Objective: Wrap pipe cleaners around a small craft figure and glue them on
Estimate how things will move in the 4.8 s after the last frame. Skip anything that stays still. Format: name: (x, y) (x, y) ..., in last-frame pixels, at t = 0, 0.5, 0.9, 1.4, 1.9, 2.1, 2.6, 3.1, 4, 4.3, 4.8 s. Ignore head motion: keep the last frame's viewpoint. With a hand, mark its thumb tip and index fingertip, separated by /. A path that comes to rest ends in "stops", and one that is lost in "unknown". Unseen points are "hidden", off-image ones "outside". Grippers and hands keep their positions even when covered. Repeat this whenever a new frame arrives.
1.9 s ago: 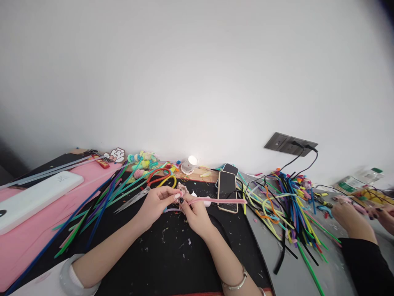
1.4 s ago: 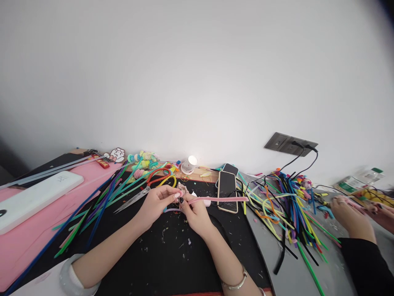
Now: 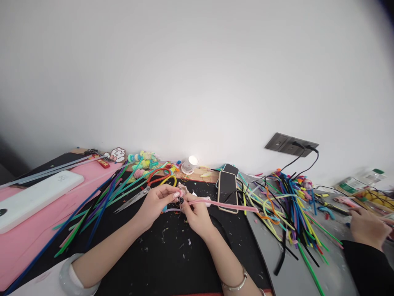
pink pipe cleaner with coiled end: (213, 202) (212, 201) (212, 200) (214, 203) (213, 202) (212, 200) (216, 209) (219, 211) (205, 178) stops
left hand: (180, 193)/(180, 192) (182, 195)/(182, 195) (183, 195)/(182, 194) (180, 194)/(180, 193) (182, 195)/(181, 195) (183, 196)/(182, 195) (180, 194)/(180, 193) (180, 192)/(179, 191) (184, 198)/(181, 188) (184, 199)/(182, 189) (186, 203)/(186, 197)
right hand: (182, 200)/(184, 210) (181, 200)/(182, 211) (181, 200)/(185, 212) (182, 200)/(186, 211) (181, 201)/(186, 212) (181, 202)/(186, 213) (182, 201)/(185, 211) (183, 198)/(185, 210) (194, 190)/(195, 202) stops

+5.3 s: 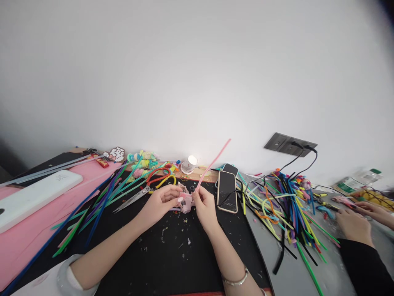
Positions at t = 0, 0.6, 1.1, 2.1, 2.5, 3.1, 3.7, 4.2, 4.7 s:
pink pipe cleaner with coiled end: (203, 178) (203, 176) (183, 160) (180, 160) (181, 160) (175, 156) (170, 155) (170, 154) (172, 152)
pale pink hot glue gun: (186, 203) (186, 203) (186, 200) (196, 190) stops
left hand: (183, 200)/(182, 193) (184, 196)/(182, 192) (171, 185)/(170, 180) (168, 183)/(167, 177) stops
right hand: (193, 189)/(195, 200) (192, 190)/(191, 199) (195, 208)/(190, 195) (188, 195)/(185, 184) stops

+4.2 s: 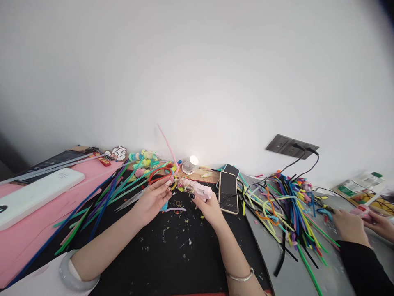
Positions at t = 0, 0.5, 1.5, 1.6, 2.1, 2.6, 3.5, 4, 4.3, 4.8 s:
pink pipe cleaner with coiled end: (172, 154) (174, 152) (174, 152) (174, 153) (174, 155) (178, 151) (213, 185) (211, 187) (211, 191) (208, 195)
left hand: (169, 184)/(170, 176) (169, 185)/(171, 178) (170, 186)/(171, 179) (171, 186)/(170, 179) (170, 186)/(171, 179) (174, 186)/(173, 181) (183, 198)/(185, 193) (180, 191)/(178, 184) (179, 189)/(175, 184) (179, 190)/(175, 184)
right hand: (191, 195)/(187, 185) (192, 195)/(188, 184) (193, 193)/(189, 184) (193, 193)/(189, 184) (194, 192)/(192, 185) (199, 197)/(198, 188) (202, 190)/(203, 200) (195, 193)/(196, 203) (189, 196)/(190, 203) (184, 198)/(184, 205)

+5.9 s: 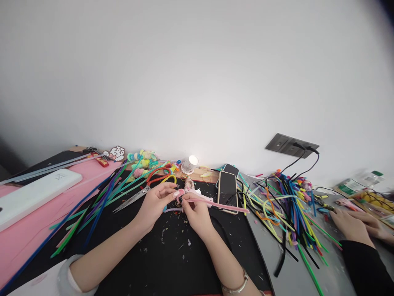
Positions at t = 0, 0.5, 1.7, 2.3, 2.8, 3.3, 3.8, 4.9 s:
pink pipe cleaner with coiled end: (207, 202) (209, 206) (193, 228) (189, 232) stops
right hand: (182, 199)/(181, 206) (182, 199)/(180, 206) (186, 199)/(182, 194) (186, 198)/(179, 194) stops

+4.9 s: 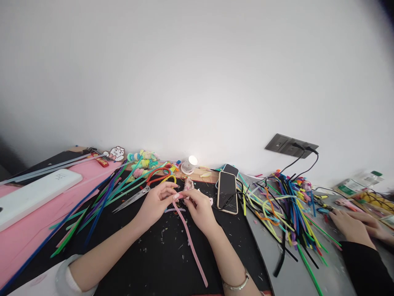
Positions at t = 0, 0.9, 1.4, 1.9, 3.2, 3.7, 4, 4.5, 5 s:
pink pipe cleaner with coiled end: (188, 231) (188, 234) (181, 242) (182, 243) (186, 230) (187, 233) (187, 232) (192, 223) (212, 204)
left hand: (180, 194)/(178, 187) (181, 195)/(179, 186) (187, 208)/(190, 194) (187, 207)/(189, 193) (180, 192)/(179, 185) (180, 192)/(178, 184) (179, 190)/(177, 182) (177, 188)/(174, 181) (180, 190)/(176, 185)
right hand: (187, 199)/(178, 196) (190, 197)/(183, 191) (189, 195)/(188, 200) (189, 193)/(191, 203) (200, 188)/(204, 200) (199, 189)/(198, 196) (196, 191)/(197, 199) (171, 216)/(182, 212) (190, 195)/(188, 205)

